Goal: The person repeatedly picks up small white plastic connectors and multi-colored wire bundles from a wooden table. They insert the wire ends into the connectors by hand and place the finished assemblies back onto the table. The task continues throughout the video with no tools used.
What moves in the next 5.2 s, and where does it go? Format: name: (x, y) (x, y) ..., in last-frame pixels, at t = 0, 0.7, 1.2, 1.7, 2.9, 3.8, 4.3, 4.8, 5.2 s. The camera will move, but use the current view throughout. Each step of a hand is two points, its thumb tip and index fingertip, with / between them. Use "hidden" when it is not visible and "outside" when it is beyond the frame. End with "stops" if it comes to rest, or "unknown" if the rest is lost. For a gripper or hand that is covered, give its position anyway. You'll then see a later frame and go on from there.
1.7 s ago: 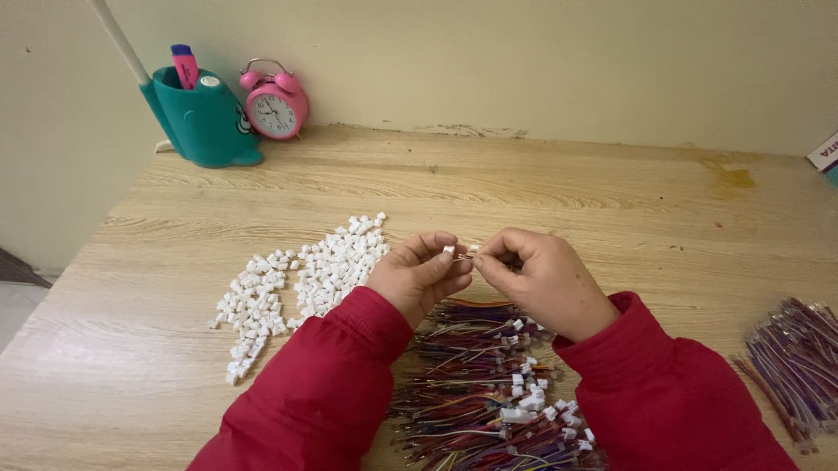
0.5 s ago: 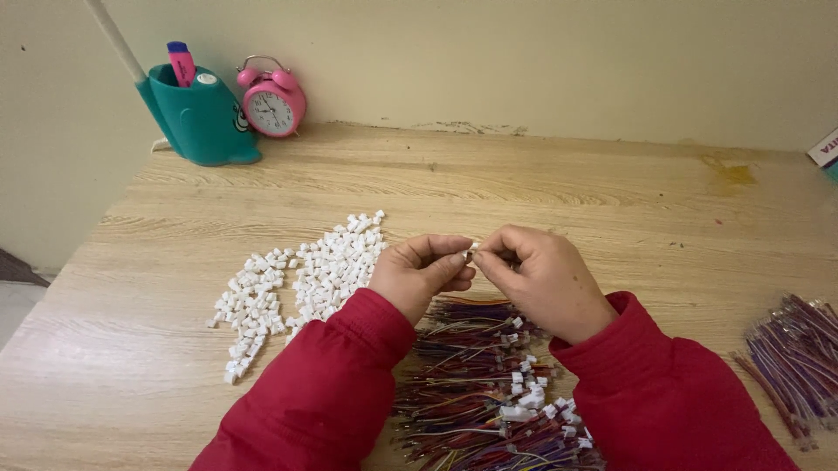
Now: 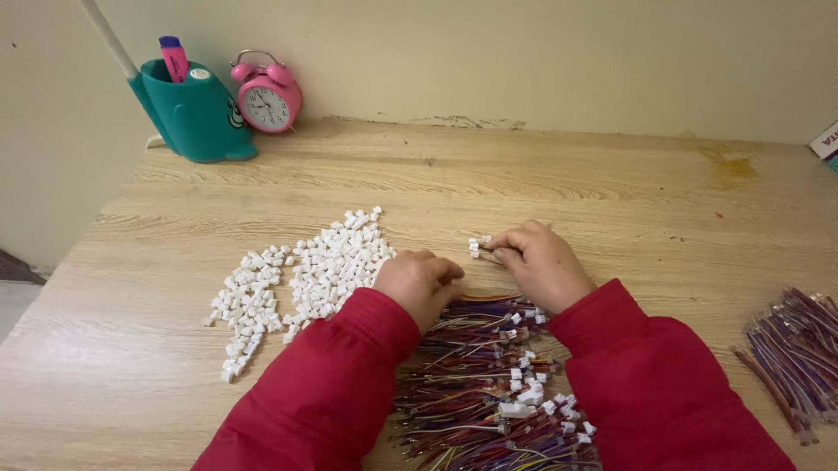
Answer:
left hand: (464, 288)/(461, 274) (458, 297)/(446, 290) (436, 236)/(449, 244) (454, 255)/(453, 263) (455, 247)/(451, 256) (414, 290)/(404, 288) (426, 262)/(421, 255) (425, 233)/(435, 223) (436, 239)/(445, 231)
right hand: (498, 251)/(492, 251) (481, 262)/(481, 253) (486, 258)/(491, 272) (479, 257)/(479, 264) (472, 254)/(469, 266) (479, 250)/(478, 260) (477, 253)/(476, 263) stops

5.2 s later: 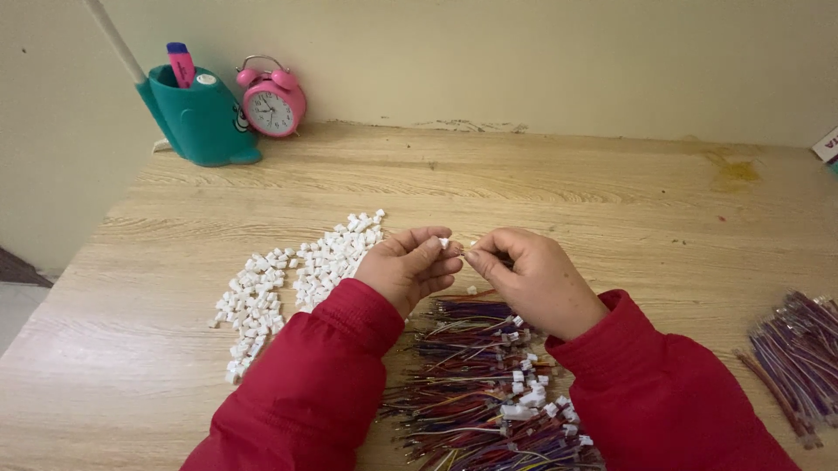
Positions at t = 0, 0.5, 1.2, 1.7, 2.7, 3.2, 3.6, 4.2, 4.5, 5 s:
small white plastic connector: (444, 243) (451, 249) (461, 250) (477, 257) (478, 254) (478, 254) (478, 254) hidden hidden hidden
short multi-colored wire bundle: (463, 254) (466, 256) (473, 251) (491, 258) (491, 256) (491, 256) hidden hidden hidden hidden
red and orange wire bundle: (474, 296) (474, 296) (474, 296) (474, 296) (464, 294) (463, 271) (466, 269) (467, 260) stops
left hand: (438, 242)/(446, 234) (446, 249)/(454, 242) (453, 251)/(455, 236) (475, 292)/(479, 290) (404, 272)/(406, 266) (427, 277)/(431, 264) (443, 261)/(440, 260) (458, 262)/(458, 257) (451, 280)/(451, 268) (453, 257)/(448, 249)
right hand: (475, 252)/(472, 266) (477, 257)/(474, 266) (477, 252)/(474, 261) (494, 266)/(490, 261) (483, 301)/(493, 299) (497, 280)/(510, 287) (488, 272)/(492, 278) (477, 256)/(476, 262) stops

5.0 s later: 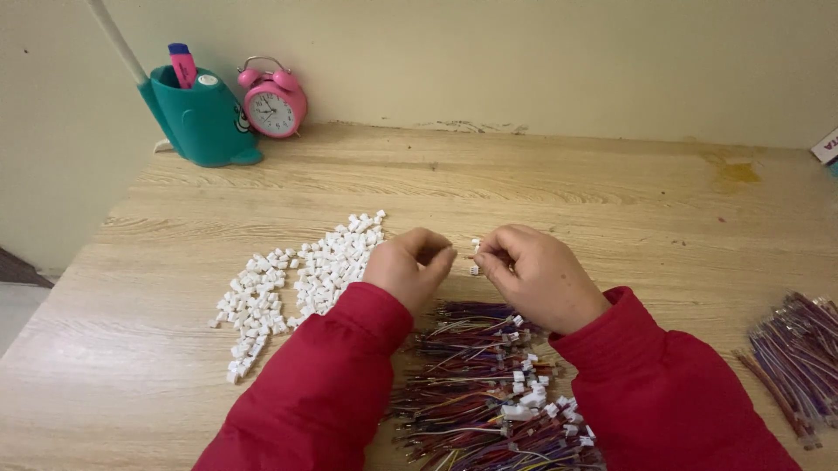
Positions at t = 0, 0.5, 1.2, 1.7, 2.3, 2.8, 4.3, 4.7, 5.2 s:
small white plastic connector: hidden (457, 248) (457, 253) (460, 253) (465, 258) (476, 251) (478, 250) hidden hidden
red and orange wire bundle: (471, 258) (470, 253) (471, 252) (472, 253) (474, 258) (491, 251) hidden hidden hidden
right hand: (483, 259)/(482, 261) (482, 257)/(482, 261) (481, 255)/(483, 259) (480, 256)/(484, 262) (480, 256)/(480, 265) (495, 252)/(492, 250) (502, 253)/(497, 264) (504, 246)/(498, 252) (499, 245)/(498, 247)

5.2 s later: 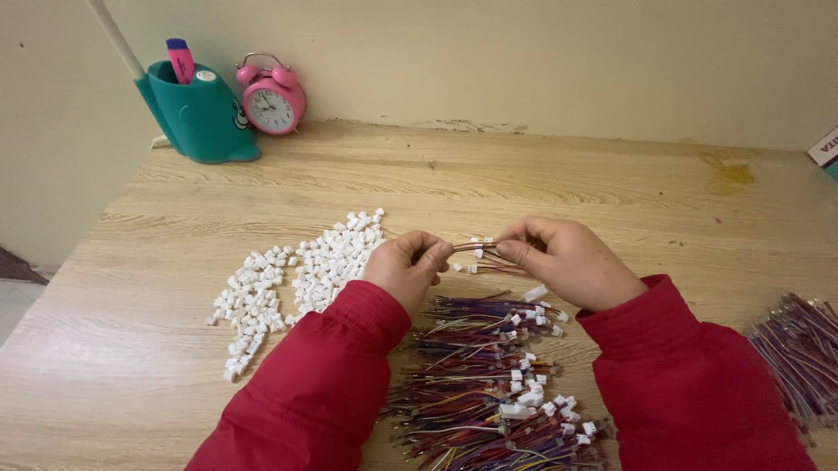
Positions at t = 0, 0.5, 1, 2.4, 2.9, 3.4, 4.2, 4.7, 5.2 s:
red and black wire bundle: (474, 245) (479, 244) (472, 251) (472, 252) (471, 253) (470, 254) (468, 255) (466, 261) (466, 251)
left hand: (447, 246)/(449, 254) (452, 250)/(445, 255) (458, 253)/(456, 259) (400, 268)/(393, 260) (400, 271)/(401, 265) (409, 268)/(410, 266) (395, 254)/(402, 254) (420, 259)/(421, 253) (443, 251)/(453, 238)
right hand: (498, 243)/(497, 245) (501, 243)/(500, 228) (470, 253)/(467, 242) (484, 255)/(479, 259) (482, 255)/(479, 260) (482, 257)/(478, 261) (478, 260)/(477, 262) (481, 259)/(475, 262) (481, 253)/(471, 258)

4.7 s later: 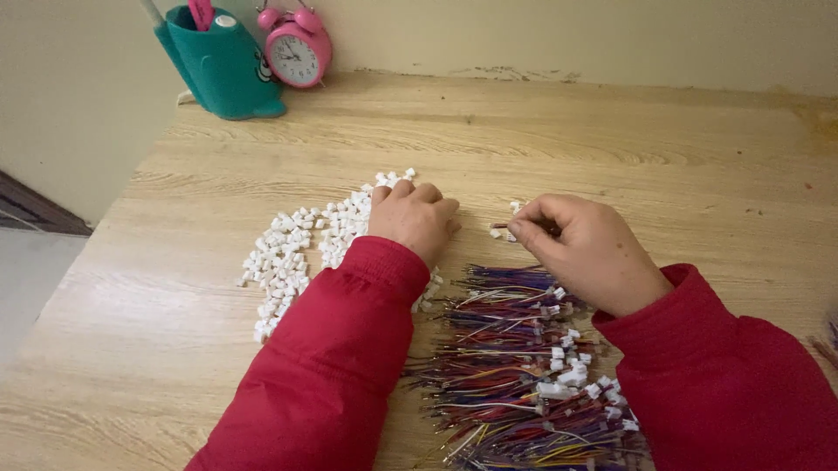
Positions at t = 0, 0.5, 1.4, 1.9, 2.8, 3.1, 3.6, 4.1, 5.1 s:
small white plastic connector: hidden (486, 212) (486, 224) (487, 227) (488, 228) (487, 224) (492, 235) hidden hidden
left hand: (451, 222)/(452, 215) (478, 215)/(490, 200) (478, 215)/(482, 210) (479, 225)/(488, 213) (481, 226)/(483, 213) (482, 224)/(488, 213) (488, 229)/(490, 221) (491, 235)/(492, 232) (492, 229)/(490, 225)

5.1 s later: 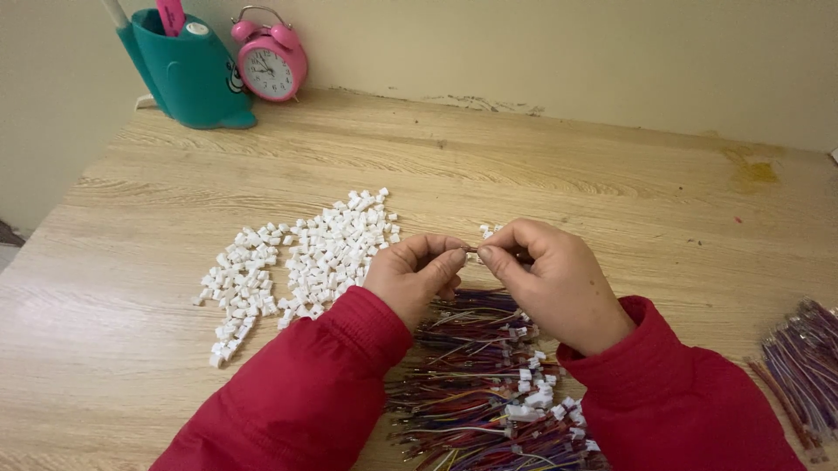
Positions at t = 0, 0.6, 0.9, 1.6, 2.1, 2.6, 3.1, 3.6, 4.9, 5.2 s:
small white plastic connector: hidden (455, 249) (456, 250) (456, 251) (459, 254) (461, 256) (487, 240) stops
red and black wire bundle: (473, 250) (474, 252) (472, 255) (473, 255) (474, 255) (470, 256) (503, 246) (503, 246) hidden hidden
purple and yellow wire bundle: hidden hidden hidden hidden hidden hidden (493, 289) hidden (489, 257) (480, 262)
left hand: (465, 253)/(462, 249) (449, 249)/(451, 238) (450, 248)/(454, 240) (448, 247)/(454, 239) (451, 251)/(457, 242) (453, 252)/(456, 241) (451, 277)/(455, 261) (455, 261)/(457, 247) (457, 261)/(464, 252) (464, 263)/(465, 260)
right hand: (489, 252)/(483, 253) (492, 253)/(486, 256) (490, 258)/(487, 260) (488, 255)/(486, 260) (487, 255)/(486, 260) (481, 258)/(479, 260) (511, 245)/(502, 239) (490, 291)/(491, 285) (507, 241)/(497, 248) (497, 251)/(492, 260)

